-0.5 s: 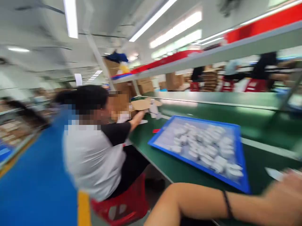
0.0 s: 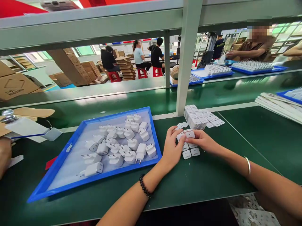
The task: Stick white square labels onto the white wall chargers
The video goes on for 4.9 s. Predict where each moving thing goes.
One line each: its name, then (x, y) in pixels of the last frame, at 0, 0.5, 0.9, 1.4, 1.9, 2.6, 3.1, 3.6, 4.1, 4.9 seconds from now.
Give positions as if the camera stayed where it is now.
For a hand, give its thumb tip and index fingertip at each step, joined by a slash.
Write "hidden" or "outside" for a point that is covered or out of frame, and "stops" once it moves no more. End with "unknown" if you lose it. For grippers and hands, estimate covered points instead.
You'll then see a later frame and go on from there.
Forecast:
clear sheet of white square labels: (189, 144) (194, 150) (193, 151) (227, 149) (201, 142) (194, 146) (192, 144) (201, 137) (190, 133) (189, 145)
left hand: (183, 135)/(183, 129) (191, 138)/(192, 144) (188, 133)/(182, 146) (180, 128)/(176, 141) (189, 138)/(189, 127) (187, 135)/(185, 148) (185, 134)/(186, 139) (180, 136)/(181, 135) (186, 137)/(186, 128) (185, 135)/(184, 139)
right hand: (183, 140)/(181, 139) (185, 147)/(186, 148) (188, 151)/(185, 153) (219, 153)/(217, 153) (190, 140)/(193, 142) (191, 148)/(187, 148) (189, 148)/(185, 146) (197, 137)/(202, 136) (188, 141)/(182, 137) (188, 145)/(185, 147)

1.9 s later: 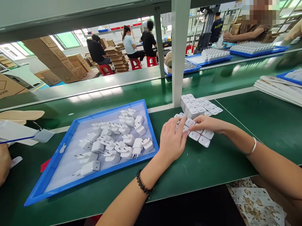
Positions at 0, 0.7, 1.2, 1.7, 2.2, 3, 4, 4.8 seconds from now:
clear sheet of white square labels: (198, 132) (191, 137) (189, 135) (199, 127) (187, 124) (186, 136) (193, 118) (186, 127)
left hand: (186, 130)/(185, 118) (183, 126)/(182, 140) (181, 126)/(183, 131) (176, 128)/(178, 127) (182, 129)/(182, 119) (181, 126)/(180, 131) (176, 124)/(177, 123) (187, 127)/(189, 123)
right hand: (187, 131)/(191, 133) (188, 140)/(184, 139) (186, 140)/(182, 138) (194, 127)/(199, 127) (185, 133)/(178, 129) (185, 137)/(182, 139) (193, 112)/(191, 116) (185, 124)/(183, 128)

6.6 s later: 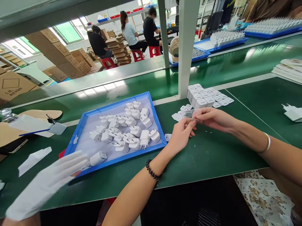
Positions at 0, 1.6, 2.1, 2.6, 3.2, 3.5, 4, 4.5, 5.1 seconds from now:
clear sheet of white square labels: hidden (224, 96) (224, 96) (224, 96) (218, 100) (215, 99) (210, 96) (220, 85) (185, 118)
left hand: (196, 121)/(195, 127) (184, 123)/(182, 129) (185, 124)/(185, 130) (186, 125)/(186, 129) (192, 132)/(192, 134) (190, 131)/(190, 133) (188, 130)/(188, 134) (188, 125)/(189, 127) (184, 118)/(179, 110)

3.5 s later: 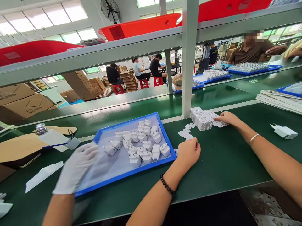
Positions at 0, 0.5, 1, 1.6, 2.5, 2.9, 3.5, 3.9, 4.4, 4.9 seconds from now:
clear sheet of white square labels: (216, 118) (211, 116) (217, 106) (193, 131) (200, 142) (201, 145) (201, 145) (198, 141) (203, 139) (201, 141)
left hand: (197, 144)/(198, 147) (196, 144)/(196, 148) (195, 139)/(196, 141) (191, 132)/(186, 125) (195, 135)/(194, 131) (194, 133)/(192, 143) (194, 134)/(189, 138) (188, 127)/(186, 140) (198, 134)/(192, 129) (187, 128)/(188, 136)

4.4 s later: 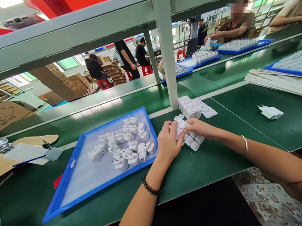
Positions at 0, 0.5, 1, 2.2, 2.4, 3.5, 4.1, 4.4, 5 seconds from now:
clear sheet of white square labels: (190, 134) (188, 137) (191, 135) (185, 134) (186, 134) (187, 140) (188, 136) (189, 141) (190, 145)
left hand: (185, 130)/(179, 124) (173, 124)/(175, 132) (175, 125)/(175, 130) (167, 123)/(167, 123) (166, 125)/(171, 120) (179, 124)/(180, 138) (178, 125)/(173, 121) (178, 128)/(180, 135) (185, 130)/(178, 142)
right hand: (182, 132)/(184, 132) (181, 139)/(185, 139) (183, 136)/(184, 135) (182, 140)/(181, 139) (181, 138)/(179, 136) (180, 144)/(182, 144) (181, 139)/(182, 139) (181, 145)/(183, 143) (183, 147)/(186, 146)

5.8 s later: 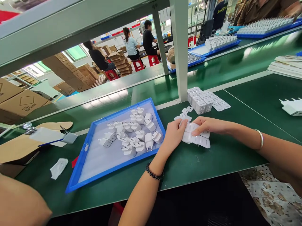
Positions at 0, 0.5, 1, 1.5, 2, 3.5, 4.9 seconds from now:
clear sheet of white square labels: (196, 135) (196, 122) (194, 124) (195, 124) (194, 129) (196, 125) (204, 130)
left hand: (186, 120)/(179, 129) (181, 117)/(182, 120) (188, 120)/(188, 114) (193, 122)/(190, 117) (189, 118)/(187, 130) (186, 113)/(182, 125) (197, 124)/(189, 131)
right hand: (191, 136)/(193, 137) (192, 126)/(194, 123) (190, 127)/(186, 124) (188, 124)/(189, 125) (190, 129)/(191, 131) (192, 125)/(194, 126) (200, 132)/(204, 132)

